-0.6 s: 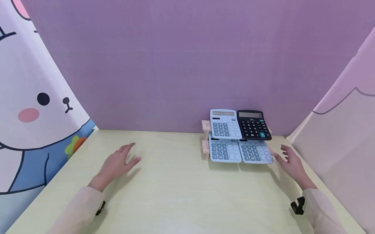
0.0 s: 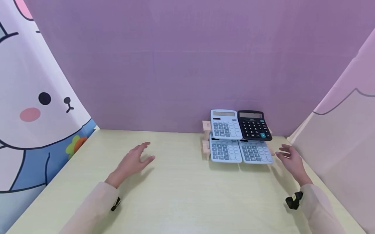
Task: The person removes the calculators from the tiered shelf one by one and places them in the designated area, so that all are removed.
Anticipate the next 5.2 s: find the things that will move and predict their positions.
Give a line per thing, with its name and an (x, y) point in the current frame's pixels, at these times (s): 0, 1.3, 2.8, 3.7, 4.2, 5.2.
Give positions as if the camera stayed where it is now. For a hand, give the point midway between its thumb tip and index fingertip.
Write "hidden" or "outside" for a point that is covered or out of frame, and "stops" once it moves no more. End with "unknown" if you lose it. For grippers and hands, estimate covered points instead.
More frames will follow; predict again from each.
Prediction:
left hand: (151, 151) (183, 149) (203, 145) stops
right hand: (279, 148) (272, 149) stops

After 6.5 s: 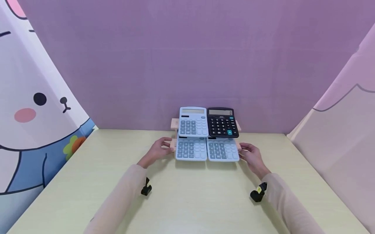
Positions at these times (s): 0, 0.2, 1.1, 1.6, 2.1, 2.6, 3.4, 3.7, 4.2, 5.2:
right hand: (239, 147) (239, 147) (239, 148) (239, 148) (239, 148) (240, 148) (245, 141) (243, 138) (238, 135) (236, 134)

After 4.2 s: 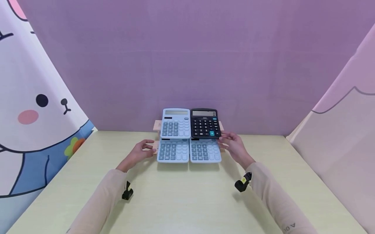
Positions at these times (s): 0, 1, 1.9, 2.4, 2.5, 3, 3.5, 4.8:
black calculator: (206, 124) (205, 124) (206, 124) (209, 124) (210, 124) (216, 124) (224, 125) (241, 130)
right hand: (221, 136) (218, 135) (219, 135) (222, 135) (223, 135) (230, 135) (238, 136) (254, 141)

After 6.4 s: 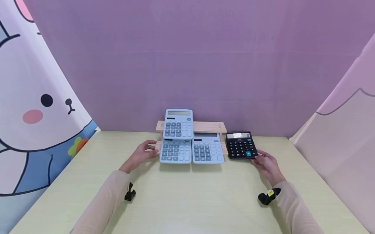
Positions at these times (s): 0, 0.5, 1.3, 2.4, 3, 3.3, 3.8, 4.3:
right hand: (255, 155) (254, 155) (254, 156) (254, 157) (255, 157) (256, 155) (251, 150) (241, 149)

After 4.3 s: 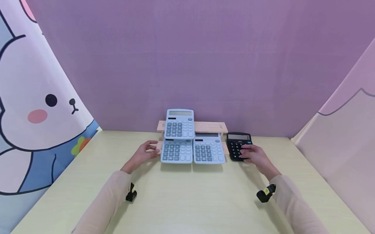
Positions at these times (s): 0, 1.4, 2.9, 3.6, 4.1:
right hand: (242, 149) (210, 144) (191, 136) stops

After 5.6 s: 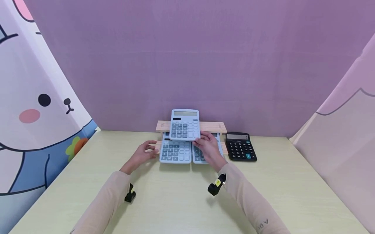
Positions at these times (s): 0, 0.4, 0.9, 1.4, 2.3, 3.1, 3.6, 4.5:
light blue calculator: (185, 125) (189, 126) (198, 128) (207, 129) (221, 130) (236, 132) (245, 133) (254, 142)
right hand: (196, 136) (201, 137) (209, 139) (219, 140) (233, 143) (249, 145) (257, 146) (267, 154)

